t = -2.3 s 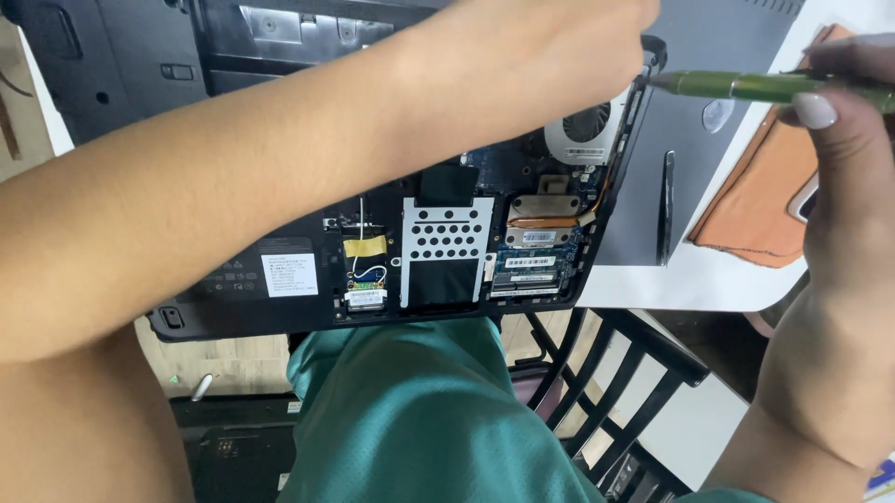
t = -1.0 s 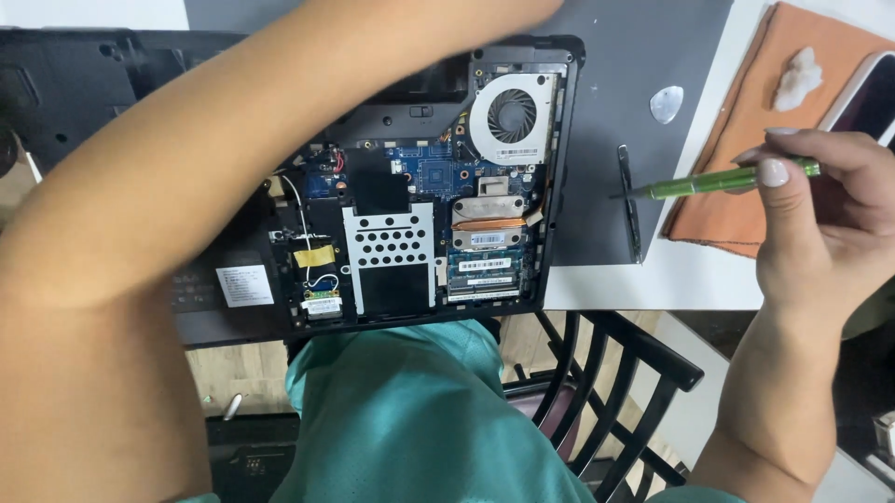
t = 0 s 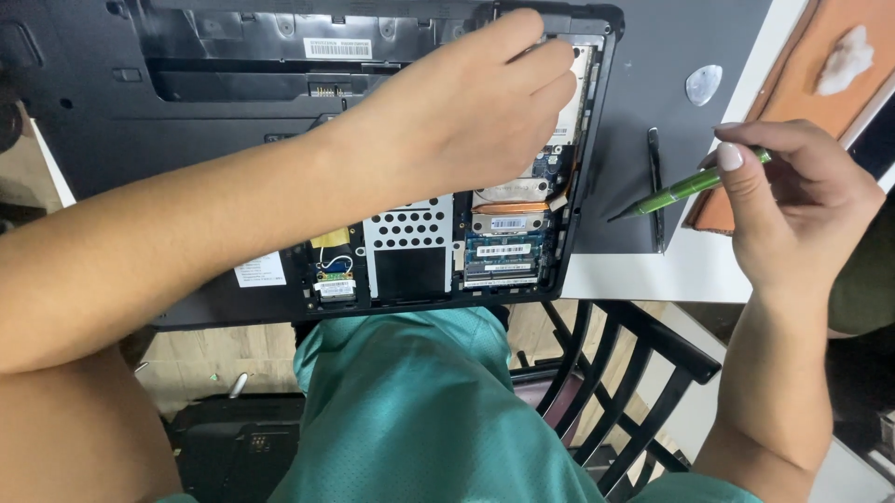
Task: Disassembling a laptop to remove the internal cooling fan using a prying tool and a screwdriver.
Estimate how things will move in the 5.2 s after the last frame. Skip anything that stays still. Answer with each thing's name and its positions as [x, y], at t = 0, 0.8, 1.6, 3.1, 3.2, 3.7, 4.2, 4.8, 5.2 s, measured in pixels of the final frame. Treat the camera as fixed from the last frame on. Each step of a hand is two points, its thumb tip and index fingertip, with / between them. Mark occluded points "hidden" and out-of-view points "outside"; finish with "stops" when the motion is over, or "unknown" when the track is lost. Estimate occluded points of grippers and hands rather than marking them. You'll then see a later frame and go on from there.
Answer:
green screwdriver: [688, 187] [678, 177] [668, 173] [630, 105] stops
silver cooling fan: [566, 101] [566, 101] [559, 94] [547, 94] stops
left hand: [516, 92]/[484, 107] [520, 86]/[491, 117] [527, 100]/[497, 121] [485, 131]/[443, 168] [488, 141]/[448, 168] [485, 127]/[451, 147] [476, 118]/[441, 152] [480, 113]/[443, 157] [507, 64]/[501, 82]
right hand: [726, 143]/[731, 133] [710, 135]/[714, 131] [694, 130]/[698, 126] [526, 134]/[540, 125] [527, 133]/[541, 125] [526, 135]/[543, 128] [527, 136]/[541, 127] [542, 173]/[573, 125] [653, 179]/[679, 188]

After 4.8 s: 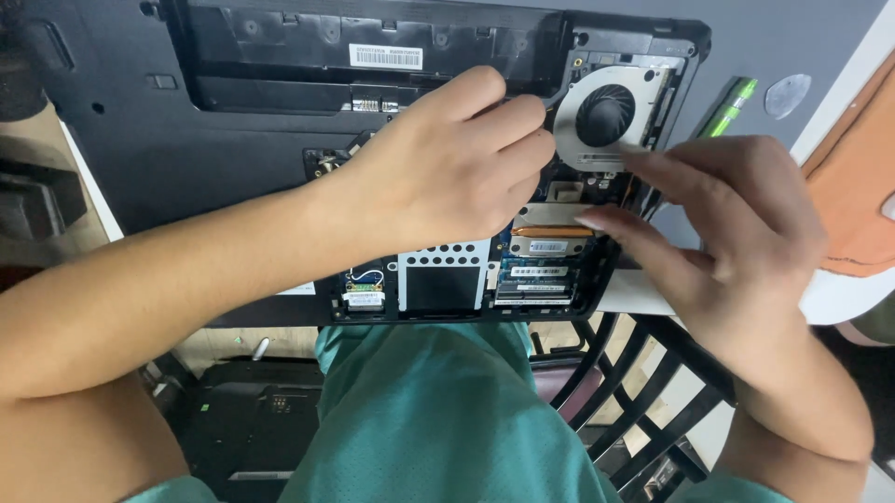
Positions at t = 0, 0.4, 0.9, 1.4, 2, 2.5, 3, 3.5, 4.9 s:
left hand: [538, 138]/[489, 180] [578, 91]/[567, 110] [595, 92]/[620, 88] [582, 96]/[615, 91] [597, 107]/[602, 88] [598, 150]/[576, 137] [599, 176]/[578, 146] [563, 153]/[530, 168] [555, 150]/[502, 167]
right hand: [596, 205]/[639, 158] [713, 210]/[742, 225] [664, 197]/[689, 190] [624, 193]/[658, 189] [631, 189]/[661, 188] [632, 186]/[675, 200] [627, 190]/[667, 191] [625, 193]/[670, 190] [592, 158]/[646, 110]

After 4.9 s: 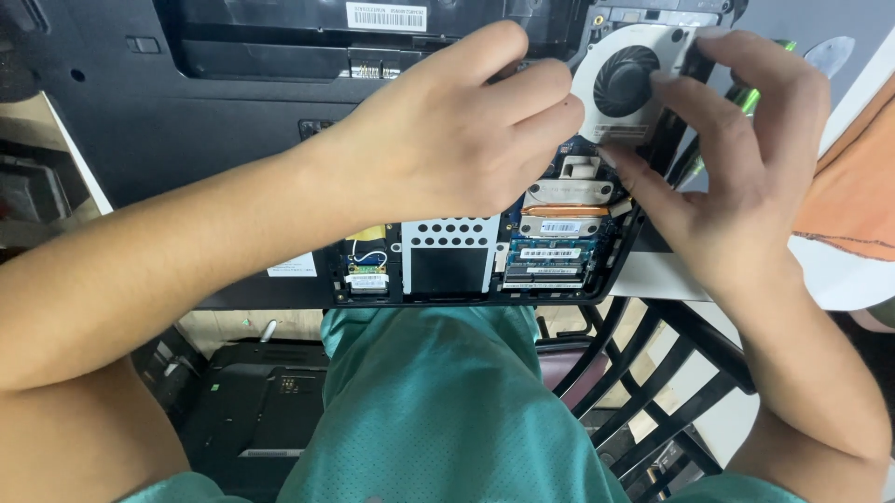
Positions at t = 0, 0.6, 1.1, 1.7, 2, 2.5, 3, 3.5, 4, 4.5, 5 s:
left hand: [571, 122]/[511, 142] [521, 104]/[512, 37] [526, 120]/outside [525, 113]/outside [522, 116]/outside [515, 122]/outside [519, 114]/[496, 40] [502, 63]/[502, 39] [520, 112]/[495, 49] [475, 313]/[500, 306] [514, 291]/[521, 289]
right hand: [610, 132]/[671, 77] [589, 128]/[663, 46] [575, 129]/[634, 25] [584, 117]/[635, 26] [586, 125]/[645, 49] [583, 143]/[655, 68] [647, 127]/[728, 85] [742, 75]/[724, 36] [713, 116]/[681, 61] [701, 118]/[675, 67] [705, 103]/[683, 75]

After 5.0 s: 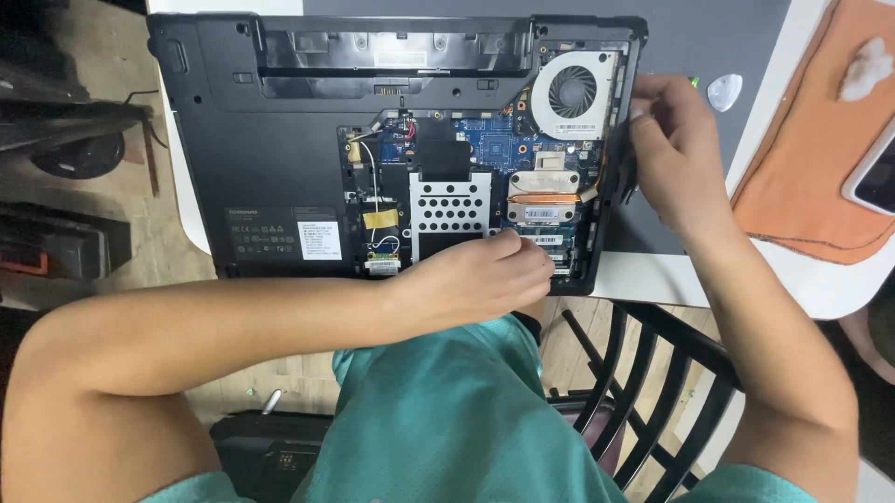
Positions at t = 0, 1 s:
left hand: [514, 270]/[521, 269] [500, 198]/[499, 189]
right hand: [644, 109]/[625, 94] [547, 134]/[574, 115]

